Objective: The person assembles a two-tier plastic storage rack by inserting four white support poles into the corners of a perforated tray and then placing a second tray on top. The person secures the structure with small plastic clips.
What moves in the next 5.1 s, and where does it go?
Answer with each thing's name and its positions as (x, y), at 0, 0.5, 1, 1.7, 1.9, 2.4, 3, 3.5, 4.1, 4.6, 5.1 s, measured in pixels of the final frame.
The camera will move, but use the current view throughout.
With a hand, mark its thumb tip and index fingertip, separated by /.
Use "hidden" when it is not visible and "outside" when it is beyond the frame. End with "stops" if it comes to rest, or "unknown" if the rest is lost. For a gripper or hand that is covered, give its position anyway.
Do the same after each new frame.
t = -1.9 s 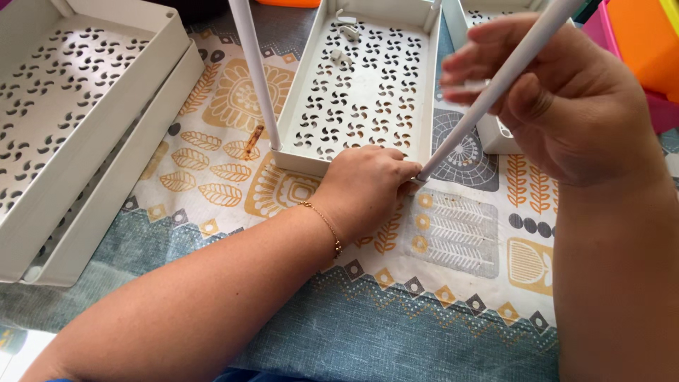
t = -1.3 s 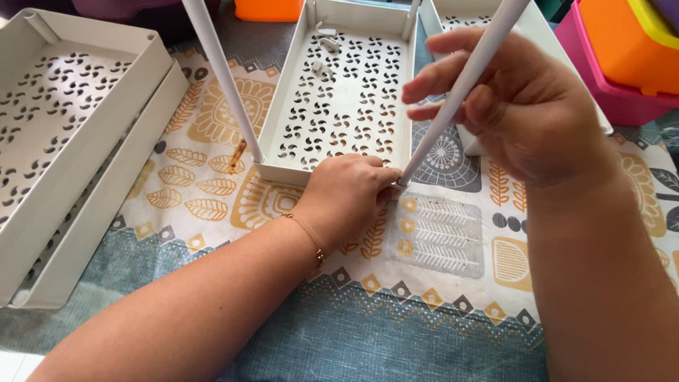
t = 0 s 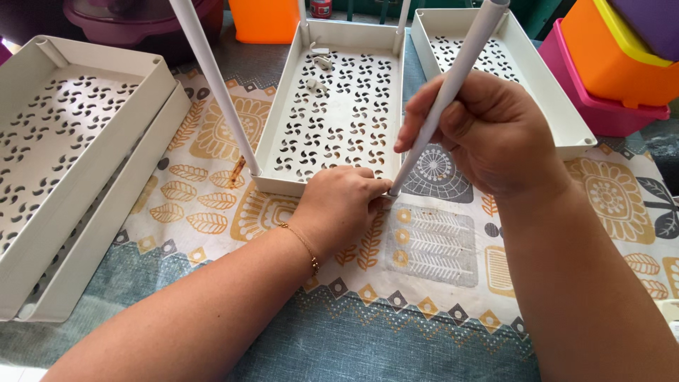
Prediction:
right hand: (442, 100)/(421, 102) (454, 105)/(430, 85) (438, 117)/(435, 104) (451, 118)/(425, 90) (431, 122)/(428, 112) (435, 117)/(428, 108) (438, 108)/(431, 105) (456, 104)/(438, 76) (456, 90)/(439, 84) (456, 101)/(430, 88) (465, 105)/(440, 81)

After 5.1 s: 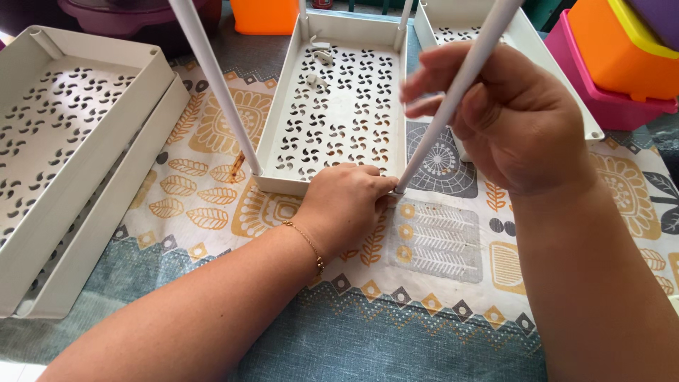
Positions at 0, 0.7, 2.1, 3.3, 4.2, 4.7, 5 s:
white perforated tray: (338, 109) (341, 107) (339, 109) (392, 133) (378, 137) (345, 164) (339, 169)
white perforated tray: (504, 51) (504, 51) (504, 51) (504, 51) (504, 51) (504, 51) (522, 74)
white support pole: (454, 93) (461, 90) (462, 90) (526, 123) (555, 87) (546, 56) (546, 56)
left hand: (389, 200)/(398, 190) (390, 200)/(399, 189) (388, 201)/(398, 190) (427, 312)/(443, 325) (320, 186)/(326, 187) (378, 240)/(369, 234) (368, 247)/(364, 240)
right hand: (476, 98)/(449, 72) (449, 98)/(445, 94) (441, 109)/(454, 90) (534, 113)/(528, 104) (548, 64)/(552, 65) (527, 143)/(510, 114) (491, 160)/(476, 142)

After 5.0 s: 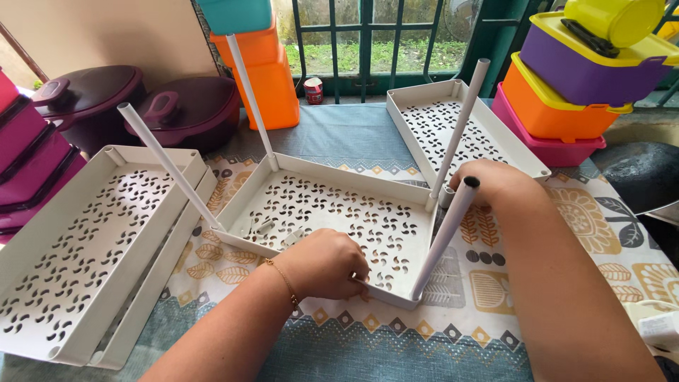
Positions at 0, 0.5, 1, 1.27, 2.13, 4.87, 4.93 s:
white perforated tray: (329, 227) (322, 227) (327, 234) (337, 235) (366, 244) (378, 229) (378, 229)
white perforated tray: (462, 136) (467, 105) (562, 16) outside outside hidden hidden
white support pole: (251, 98) (251, 98) (251, 98) (251, 98) (251, 98) (234, 90) (233, 98)
left hand: (360, 289)/(356, 284) (351, 297)/(343, 289) (366, 302)/(356, 297) (386, 293)/(382, 298) (452, 312)/(435, 296) (294, 122)/(286, 91) (289, 114)/(281, 86)
right hand: (465, 201)/(451, 187) (513, 122)/(499, 117) (640, 25)/(657, 16) outside outside unknown

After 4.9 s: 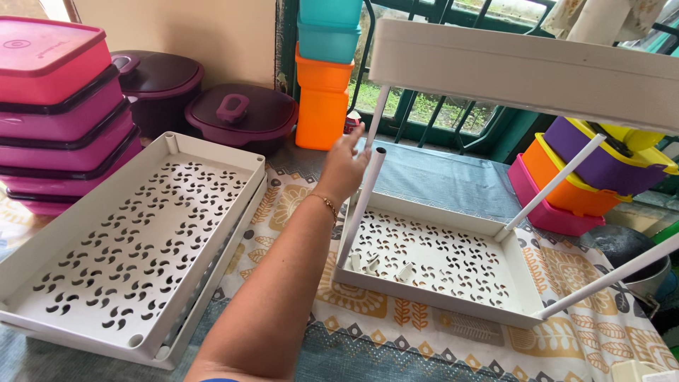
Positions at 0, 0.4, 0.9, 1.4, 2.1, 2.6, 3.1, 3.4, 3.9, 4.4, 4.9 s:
white perforated tray: (435, 261) (435, 261) (435, 261) (435, 261) (435, 261) (435, 261) (435, 261) (453, 262) (485, 267) (473, 271) (464, 272)
white perforated tray: hidden (558, 79) (561, 80) (561, 99) (532, 130) (526, 135) (505, 133) (524, 100) (542, 66) (502, 63) (501, 72)
white support pole: (361, 209) (361, 209) (361, 209) (361, 209) (361, 209) (361, 209) (365, 200) (415, 192) (486, 184) (470, 174) (476, 168)
left hand: (370, 146)/(366, 123) (360, 97)/(369, 80) (379, 93)/(379, 55) (390, 103)/(387, 59) (400, 135)/(390, 87) (386, 153)/(383, 105) (372, 200)/(375, 205) (431, 183)/(425, 198) (506, 164)/(508, 196) (503, 154)/(505, 188) (505, 162)/(489, 196)

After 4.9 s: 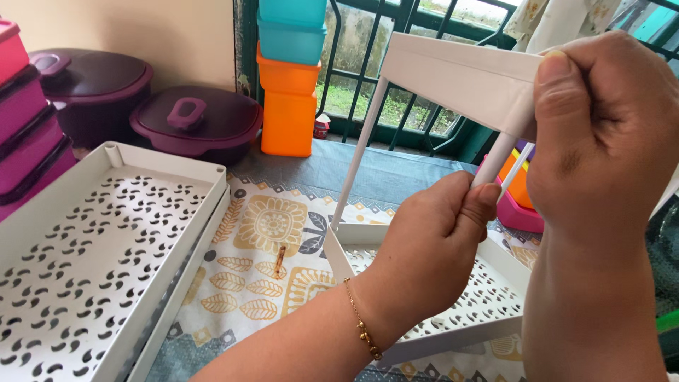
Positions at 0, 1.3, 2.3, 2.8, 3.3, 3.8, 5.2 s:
white perforated tray: (451, 297) (403, 258) (452, 287) (446, 290) (429, 299) (435, 270) (450, 276)
white perforated tray: (488, 85) (533, 99) (506, 76) (478, 76) (464, 91) (476, 93) (499, 90)
white support pole: (517, 168) (517, 168) (517, 168) (517, 168) (517, 168) (517, 168) (412, 204)
white support pole: (472, 202) (549, 330) stops
white support pole: (358, 154) (358, 154) (436, 213) (442, 208) (435, 218) (484, 250) (484, 250)
left hand: (498, 188)/(480, 223) (397, 111)/(372, 98) (469, 159)/(486, 183) (474, 161)/(474, 197) (482, 179)/(460, 217) (471, 173)/(452, 188) (435, 146)/(438, 171)
right hand: (559, 77)/(550, 103) (636, 129)/(631, 139) (549, 41)/(540, 32) (513, 16)/(518, 69) (506, 52)/(518, 109) (545, 99)/(570, 145) (597, 86)/(589, 106)

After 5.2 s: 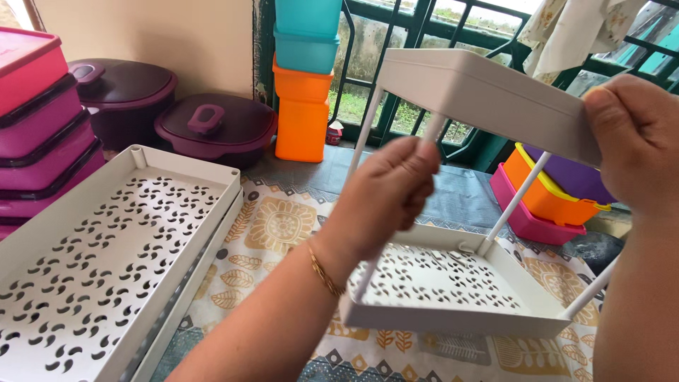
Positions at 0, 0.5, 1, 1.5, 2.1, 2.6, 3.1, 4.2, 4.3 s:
white perforated tray: (446, 281) (437, 291) (413, 284) (431, 291) (426, 283) (434, 294) (418, 288) (432, 246) (433, 244)
white perforated tray: (493, 101) (461, 113) (468, 115) (488, 124) (521, 104) (466, 105) (456, 106) (487, 143) (496, 140)
white support pole: (401, 207) (458, 221) (488, 223) (508, 212) stops
white support pole: (364, 133) (364, 133) (364, 133) (364, 133) (404, 209) (441, 206) (454, 214) (564, 257) (564, 257)
left hand: (426, 153)/(429, 176) (477, 191)/(464, 215) (500, 206)/(473, 221) (475, 203)/(470, 199) (428, 153)/(446, 176) (467, 180)/(453, 204) (484, 199)/(463, 213) (369, 144)/(362, 121) (380, 152)/(377, 127)
right hand: (587, 97)/(582, 117) (517, 62)/(506, 113) (553, 91)/(518, 126) (597, 133)/(583, 165) (654, 108)/(632, 125) (487, 52)/(516, 100) (501, 95)/(519, 130) (627, 200)/(612, 202) (613, 213)/(595, 213)

